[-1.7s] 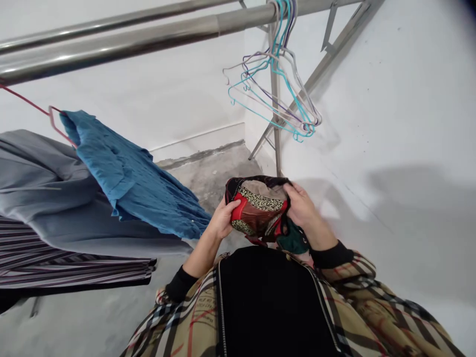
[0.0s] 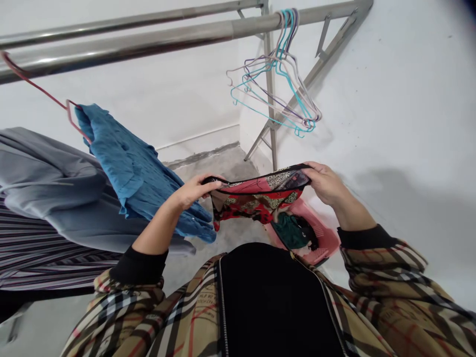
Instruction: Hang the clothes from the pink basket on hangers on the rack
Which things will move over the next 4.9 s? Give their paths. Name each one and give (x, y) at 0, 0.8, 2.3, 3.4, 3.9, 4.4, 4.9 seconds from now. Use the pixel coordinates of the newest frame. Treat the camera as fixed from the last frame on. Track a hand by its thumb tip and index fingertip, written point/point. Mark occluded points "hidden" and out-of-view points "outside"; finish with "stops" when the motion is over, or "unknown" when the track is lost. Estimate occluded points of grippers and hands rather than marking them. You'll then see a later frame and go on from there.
red patterned top: (254, 198) (258, 203) (213, 223) (229, 213) (216, 212) (229, 211) (253, 211)
pale pink wire hanger: (275, 87) (275, 87) (272, 82) (255, 101) (260, 158) (266, 215) (271, 204)
left hand: (223, 185)/(225, 182) (219, 170)/(221, 169) (215, 187)/(215, 188) (217, 186)/(217, 186) (220, 179)/(217, 181) (229, 181)/(228, 182) (247, 194)/(250, 193)
right hand: (298, 171)/(295, 171) (298, 187)/(291, 185) (302, 106)/(301, 105) (290, 139)/(284, 138) unknown

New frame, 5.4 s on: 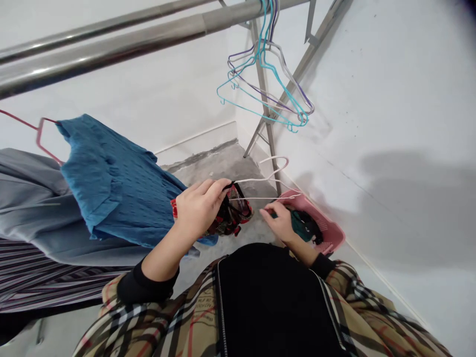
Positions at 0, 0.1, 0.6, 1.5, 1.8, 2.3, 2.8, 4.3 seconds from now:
red patterned top: (231, 211) (230, 215) (229, 218) (232, 209) (239, 210) (263, 211) (273, 207) (160, 172)
pale pink wire hanger: (260, 188) (266, 191) (240, 192) (235, 191) (236, 188) (245, 181) (251, 183) (128, 118)
left hand: (226, 190)/(229, 183) (230, 192)/(233, 183) (202, 193)/(207, 185) (200, 201)/(204, 193) (201, 199)/(203, 193) (196, 193)/(197, 187) (176, 191)/(174, 186) (242, 218)/(241, 217)
right hand: (263, 207)/(264, 207) (254, 208)/(254, 204) (272, 197)/(270, 198) (284, 196)/(280, 195) (284, 194)/(280, 188) (309, 186)/(298, 184) unknown

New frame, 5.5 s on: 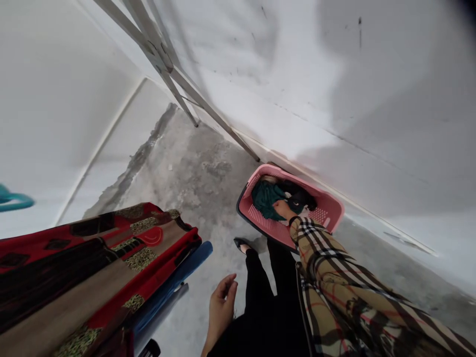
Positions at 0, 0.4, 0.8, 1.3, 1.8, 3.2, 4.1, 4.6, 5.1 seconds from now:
teal green lace top: (266, 197) (262, 228) (245, 276) hidden outside hidden hidden hidden hidden
left hand: (239, 283)/(236, 277) (239, 254)/(242, 252) unknown
right hand: (267, 203)/(267, 201) (261, 245)/(262, 251) (245, 352)/outside outside/(219, 340) outside outside unknown

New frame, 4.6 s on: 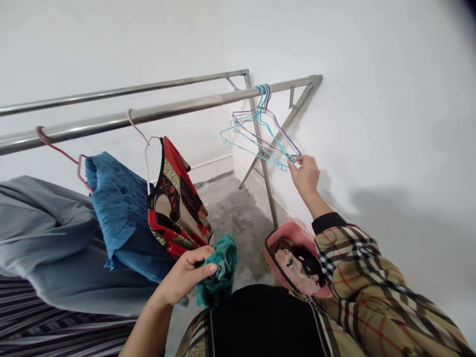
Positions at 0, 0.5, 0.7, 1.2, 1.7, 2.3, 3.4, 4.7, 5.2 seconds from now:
teal green lace top: (219, 270) (226, 265) (231, 264) (232, 265) (229, 265) (232, 264) (223, 237) (233, 250) (218, 256)
turquoise wire hanger: (257, 139) (260, 141) (261, 141) (261, 142) (263, 143) (268, 135) hidden (277, 218) (245, 224)
left hand: (218, 266)/(216, 276) (216, 264)/(215, 274) (218, 263)/(217, 273) (222, 264)/(219, 274) (220, 264)/(218, 274) (221, 263)/(220, 273) (220, 215)/(218, 218) (232, 247)/(227, 241) (204, 279)/(200, 273)
right hand: (290, 162)/(295, 160) (285, 163)/(290, 169) (285, 167)/(289, 167) (293, 164)/(297, 167) (294, 164)/(303, 165) (294, 150)/(287, 157) unknown

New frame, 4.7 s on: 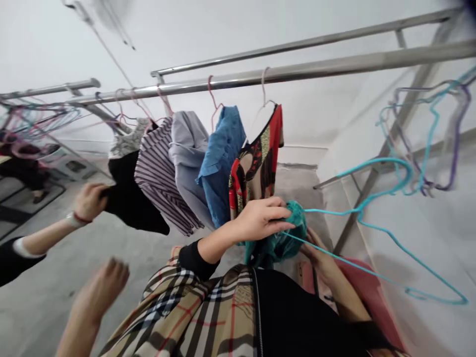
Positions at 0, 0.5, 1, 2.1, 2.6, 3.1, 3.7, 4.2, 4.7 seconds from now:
teal green lace top: (286, 233) (270, 227) (268, 224) (259, 239) (243, 252) (229, 245) (239, 235) (224, 247) (221, 237)
turquoise wire hanger: (364, 243) (312, 222) (277, 206) (255, 223) (232, 230) (214, 227) (224, 225) (206, 233) (191, 219)
left hand: (294, 229)/(290, 222) (259, 233)/(256, 227) (233, 229)/(230, 227) (211, 254)/(210, 250) (187, 270)/(188, 264) (178, 261)/(176, 261) (197, 252)/(196, 249) (183, 253)/(177, 252) (170, 240)/(161, 241)
right hand: (309, 236)/(304, 230) (285, 220)/(283, 218) (289, 203)/(287, 200) (292, 199)/(285, 193) unknown

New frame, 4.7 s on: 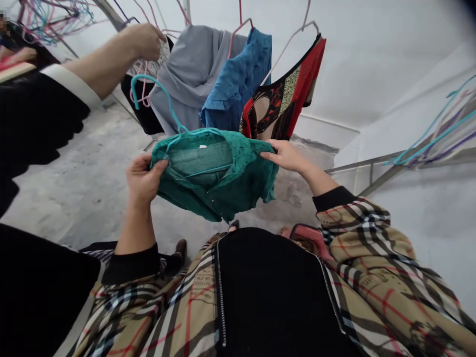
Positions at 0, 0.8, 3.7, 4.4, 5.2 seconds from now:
turquoise wire hanger: (190, 149) (201, 156) (248, 177) (315, 257) (316, 327)
left hand: (168, 161)/(161, 160) (169, 174)/(162, 170) unknown
right hand: (261, 155)/(259, 152) (260, 149)/(256, 130) (290, 185)/(286, 189) (324, 269)/(313, 260) (325, 326)/(309, 317)

